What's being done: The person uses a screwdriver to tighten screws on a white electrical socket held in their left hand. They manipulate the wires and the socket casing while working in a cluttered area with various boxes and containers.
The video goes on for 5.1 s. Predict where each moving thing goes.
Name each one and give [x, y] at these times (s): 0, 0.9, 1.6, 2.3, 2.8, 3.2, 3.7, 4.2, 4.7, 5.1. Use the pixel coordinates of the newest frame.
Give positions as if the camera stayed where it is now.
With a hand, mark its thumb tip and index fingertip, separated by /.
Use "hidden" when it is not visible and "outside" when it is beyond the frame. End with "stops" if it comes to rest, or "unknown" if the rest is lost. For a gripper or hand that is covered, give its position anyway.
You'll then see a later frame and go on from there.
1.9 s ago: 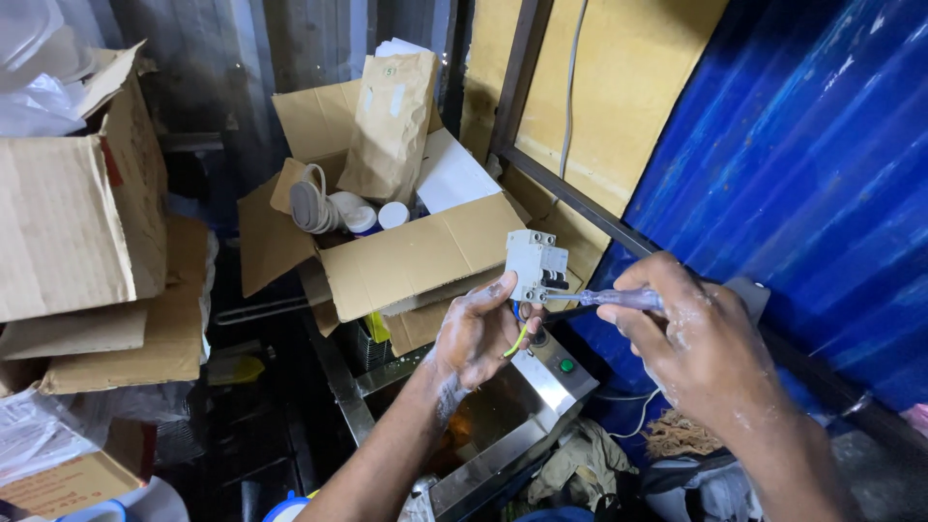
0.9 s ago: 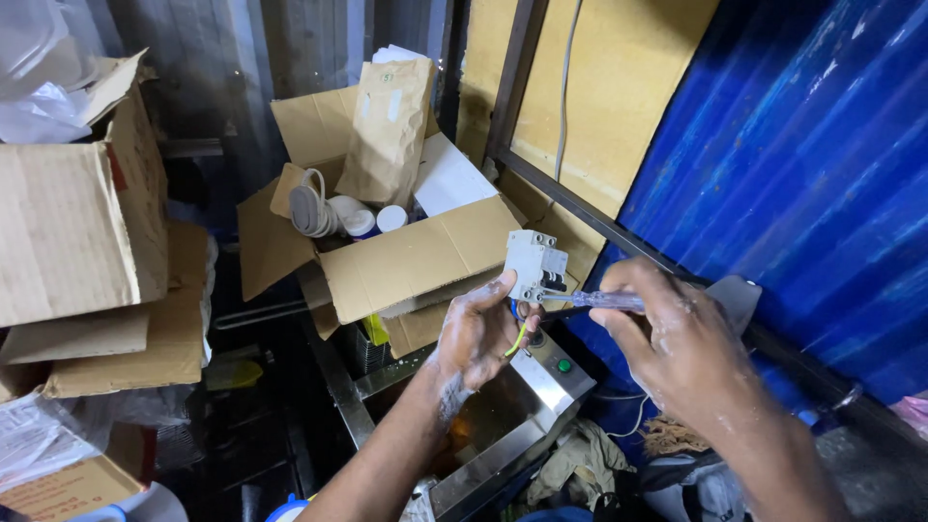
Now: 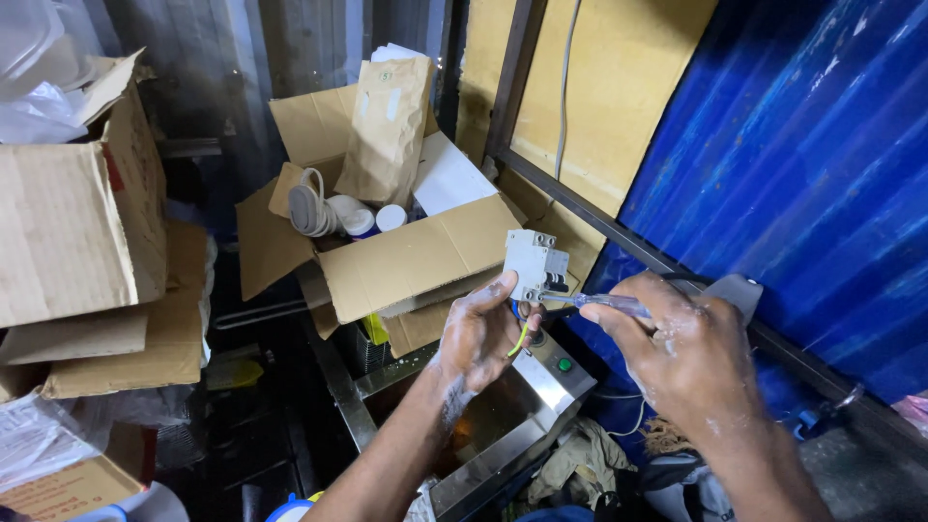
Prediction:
right hand: [590, 313]/[606, 306] [603, 319]/[601, 302] [602, 329]/[597, 299] [601, 311]/[596, 313] [611, 320]/[612, 300] [601, 313]/[599, 297] [600, 304]/[584, 288] [605, 304]/[588, 289] [583, 304]/[602, 293] [593, 291]/[621, 303]

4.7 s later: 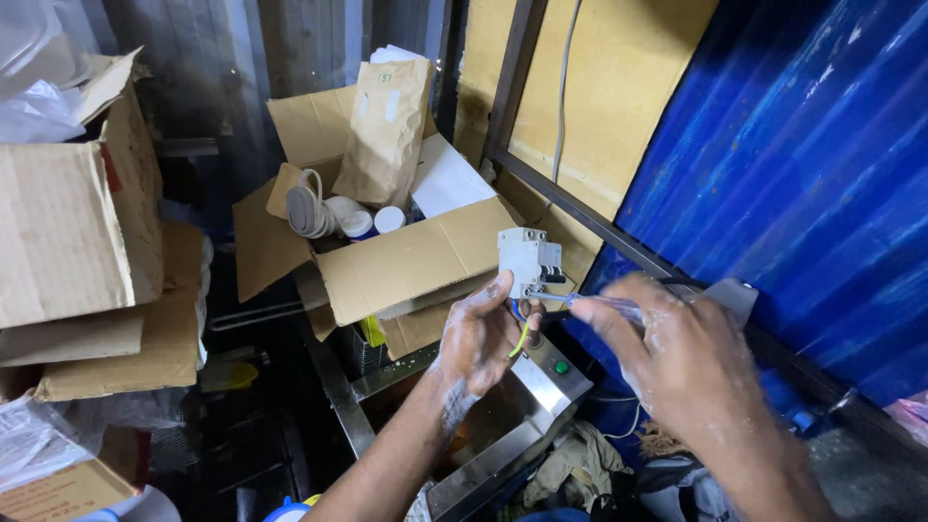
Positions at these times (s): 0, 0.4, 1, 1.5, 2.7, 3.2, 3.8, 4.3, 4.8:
white circuit breaker with attached wires: [528, 262] [531, 264] [537, 273] [538, 279] [536, 281] [538, 296] [533, 293] [539, 301] [512, 330]
clear-handled tester screwdriver: [589, 300] [587, 300] [598, 302] [599, 316] [595, 333] [599, 352] [594, 347] [594, 365] [619, 356]
left hand: [507, 277]/[533, 276] [510, 277]/[539, 274] [518, 288]/[541, 284] [520, 293]/[540, 291] [519, 298]/[537, 295] [525, 311]/[543, 292] [520, 310]/[539, 298] [521, 322]/[541, 311] [531, 362]/[519, 318]
right hand: [584, 309]/[602, 298] [595, 296]/[621, 308] [601, 319]/[612, 292] [606, 333]/[615, 308] [593, 334]/[597, 331] [598, 355]/[596, 345] [597, 352]/[599, 345] [593, 369]/[595, 364] [644, 355]/[635, 353]

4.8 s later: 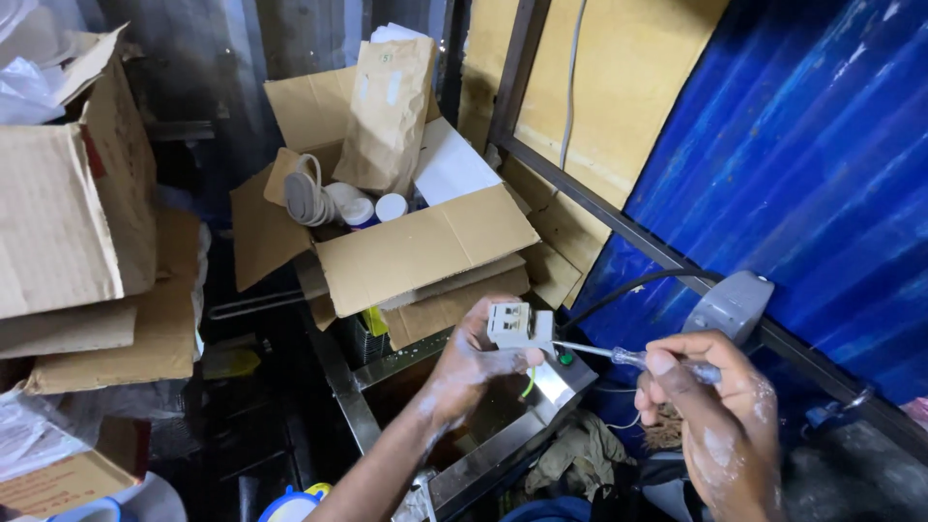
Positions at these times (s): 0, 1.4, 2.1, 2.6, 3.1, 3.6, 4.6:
white circuit breaker with attached wires: [519, 326] [527, 345] [526, 349] [524, 354] [527, 357] [522, 354] [519, 343]
clear-handled tester screwdriver: [632, 358] [618, 359] [615, 366] [615, 352] [615, 351] [610, 351] [627, 348]
left hand: [538, 360]/[526, 314] [563, 381]/[534, 334] [564, 384]/[535, 336] [562, 388]/[534, 338] [563, 391]/[534, 343] [558, 386]/[529, 339] [517, 379]/[503, 332]
right hand: [659, 358]/[649, 355] [634, 362]/[630, 354] [627, 372]/[621, 366] [629, 355]/[626, 348] [627, 360]/[630, 344] [622, 363]/[627, 350] [639, 341]/[665, 340]

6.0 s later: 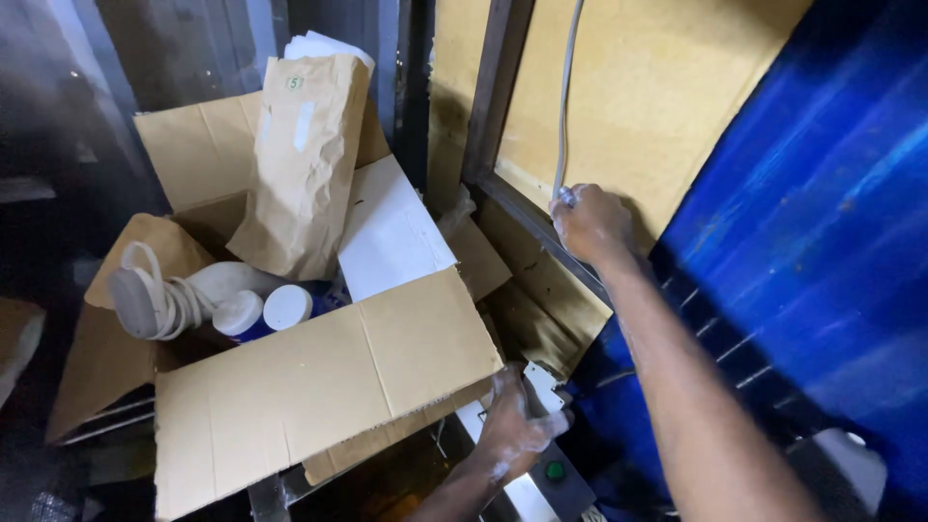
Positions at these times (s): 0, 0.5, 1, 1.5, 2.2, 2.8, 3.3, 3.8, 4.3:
white circuit breaker with attached wires: [544, 391] [533, 337] [526, 320] [532, 311] [531, 306] [529, 306] [534, 304] [530, 315] [539, 314]
clear-handled tester screwdriver: [566, 197] [565, 202] [548, 215] [552, 215] [546, 215] [545, 215] [540, 215] [550, 215] [584, 337]
left hand: [572, 409]/[519, 357] [551, 363]/[546, 341] [561, 351]/[551, 341] [530, 340]/[540, 332] [549, 310]/[555, 297] [547, 319]/[546, 302] [550, 309]/[541, 299] [544, 310]/[536, 294] [553, 322]/[541, 294]
right hand: [555, 202]/[566, 215] [555, 213]/[558, 220] [529, 218]/[537, 224] [548, 249]/[557, 229] [549, 243]/[559, 221] [547, 250]/[558, 225] [543, 251]/[555, 225] [530, 224]/[551, 219] [579, 337]/[585, 333]

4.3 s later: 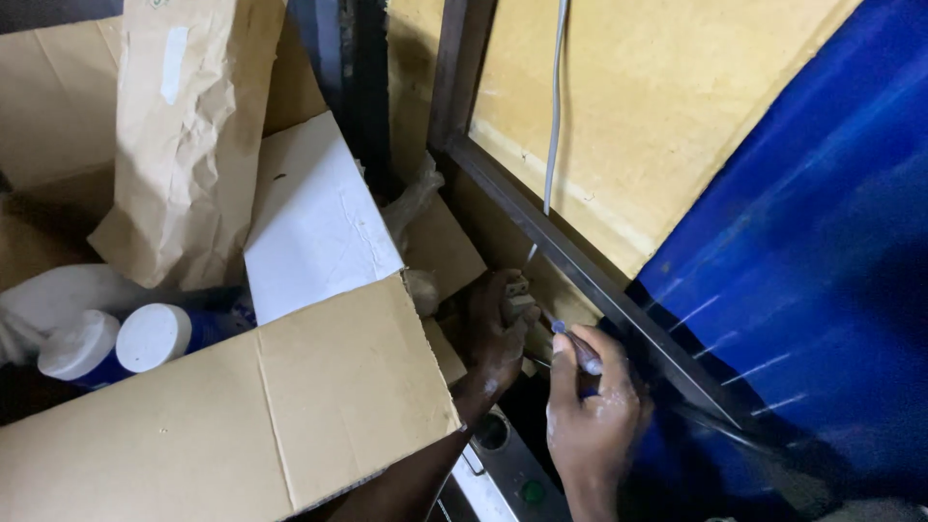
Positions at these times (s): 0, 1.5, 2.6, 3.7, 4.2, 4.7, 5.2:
clear-handled tester screwdriver: [570, 339] [548, 322] [547, 324] [551, 328] [549, 333] [542, 331] [544, 325]
left hand: [533, 311]/[521, 279] [524, 324]/[515, 278] [530, 316]/[512, 282] [529, 318]/[517, 286] [524, 319]/[511, 280] [517, 330]/[512, 284] [531, 319]/[514, 284]
right hand: [564, 340]/[571, 334] [544, 329]/[557, 329] [546, 337]/[565, 324] [545, 327]/[552, 329] [540, 331]/[546, 333] [531, 334]/[543, 328] [536, 327]/[553, 323]

